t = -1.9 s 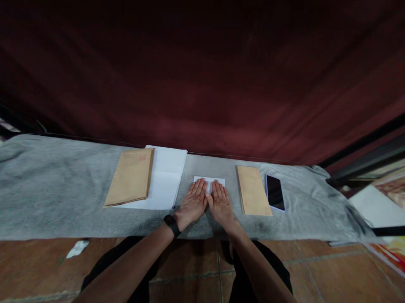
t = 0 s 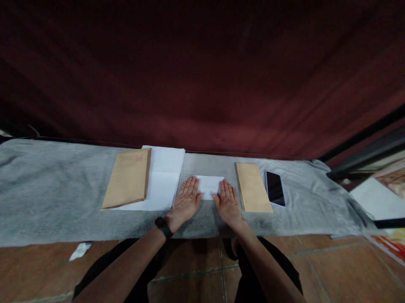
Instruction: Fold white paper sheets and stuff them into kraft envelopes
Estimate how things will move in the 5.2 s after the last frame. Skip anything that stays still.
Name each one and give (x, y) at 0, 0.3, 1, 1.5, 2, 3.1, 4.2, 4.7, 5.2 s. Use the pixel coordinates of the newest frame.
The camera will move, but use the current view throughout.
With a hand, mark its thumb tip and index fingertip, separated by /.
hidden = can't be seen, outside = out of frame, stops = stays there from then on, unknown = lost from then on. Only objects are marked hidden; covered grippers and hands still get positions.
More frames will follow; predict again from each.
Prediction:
left hand: (200, 195)/(198, 181) (199, 194)/(196, 180) (205, 195)/(208, 182) (204, 190)/(201, 177) (201, 190)/(194, 177) (204, 191)/(194, 177) (209, 198)/(209, 185) (202, 191)/(199, 178) (199, 183)/(200, 174)
right hand: (214, 196)/(222, 183) (215, 196)/(224, 183) (210, 195)/(211, 183) (215, 193)/(220, 181) (218, 193)/(225, 181) (210, 202)/(210, 188) (219, 193)/(220, 181) (222, 191)/(224, 180) (222, 187)/(219, 176)

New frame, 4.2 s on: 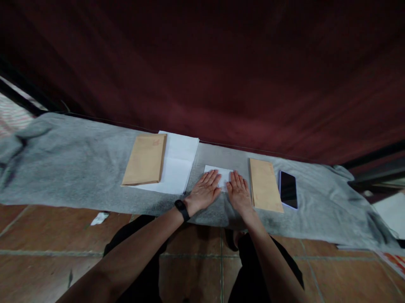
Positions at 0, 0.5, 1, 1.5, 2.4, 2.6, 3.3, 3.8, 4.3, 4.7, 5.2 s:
left hand: (220, 189)/(221, 177) (213, 181)/(211, 168) (211, 173)/(213, 165) (210, 169)/(213, 168) (210, 184)/(217, 185) (207, 189)/(214, 190) (215, 188)/(220, 177) (216, 186)/(215, 172) (215, 187)/(210, 171) (214, 186)/(212, 172) (210, 185)/(212, 172)
right hand: (230, 186)/(232, 174) (233, 183)/(236, 173) (233, 181)/(231, 169) (232, 177)/(231, 166) (237, 189)/(227, 181) (238, 193)/(226, 184) (220, 186)/(219, 174) (222, 185)/(227, 173) (226, 185)/(233, 174) (221, 185)/(225, 171) (217, 188)/(218, 176)

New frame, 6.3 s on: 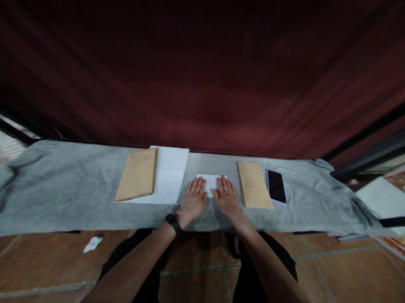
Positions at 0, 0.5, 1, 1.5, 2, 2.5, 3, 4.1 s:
left hand: (205, 194)/(205, 182) (205, 200)/(201, 187) (206, 210)/(205, 196) (208, 198)/(205, 187) (209, 188)/(204, 177) (210, 191)/(203, 179) (202, 192)/(199, 181) (203, 196)/(202, 184)
right hand: (214, 191)/(219, 179) (223, 190)/(228, 180) (204, 194)/(203, 185) (211, 191)/(209, 181) (214, 190)/(219, 180) (219, 194)/(225, 183) (206, 194)/(208, 182) (219, 190)/(224, 180)

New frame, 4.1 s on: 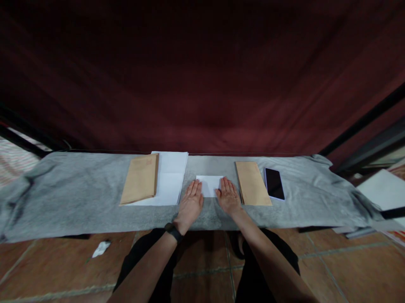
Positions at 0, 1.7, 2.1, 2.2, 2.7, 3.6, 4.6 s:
kraft envelope with red stamp mark: (140, 178) hidden (165, 167) (179, 170) (191, 172) (195, 184) (197, 190)
right hand: (218, 190)/(222, 180) (210, 195)/(208, 185) (210, 192)/(208, 184) (211, 188)/(209, 182) (211, 181)/(209, 181) (216, 184)/(215, 184) (216, 189)/(212, 185)

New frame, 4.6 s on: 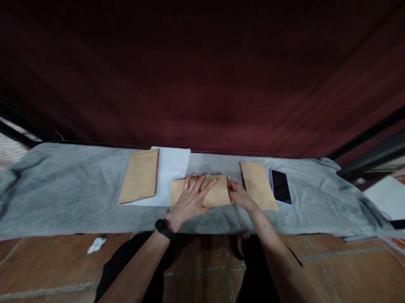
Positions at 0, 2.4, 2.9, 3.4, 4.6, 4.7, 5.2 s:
folded white paper sheet: (215, 187) (215, 187) (215, 187) (215, 187) (210, 187) (210, 188) (229, 171)
kraft envelope with red stamp mark: (201, 191) (209, 204) (212, 200) (207, 196) (181, 182) stops
left hand: (210, 206)/(216, 180) (210, 217)/(225, 197) (204, 208)/(218, 187) (200, 204)/(212, 183) (183, 193)/(183, 167) stops

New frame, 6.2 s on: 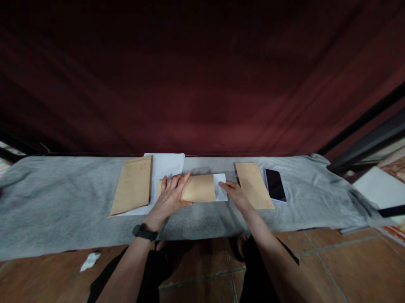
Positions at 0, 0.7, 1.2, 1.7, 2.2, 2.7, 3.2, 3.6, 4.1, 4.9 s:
kraft envelope with red stamp mark: (187, 189) (197, 190) (197, 187) (205, 175) (205, 174) (204, 164) (209, 171) (209, 174) (209, 182) (209, 184)
left hand: (190, 200)/(189, 173) (197, 203)/(197, 175) (199, 200)/(197, 174) (204, 186)/(200, 185) (203, 186)/(202, 182) (201, 179)/(200, 174) (201, 186)/(202, 180) (200, 187)/(200, 181) (199, 193)/(199, 182) (220, 179)/(221, 171)
right hand: (220, 183)/(220, 189) (217, 188)/(217, 190) (219, 185)/(221, 181) (224, 184)/(224, 182) (220, 191)/(219, 187) (224, 184)/(223, 181) (222, 186)/(219, 184) (222, 188)/(220, 181) (213, 193)/(212, 181) (211, 205)/(209, 191)

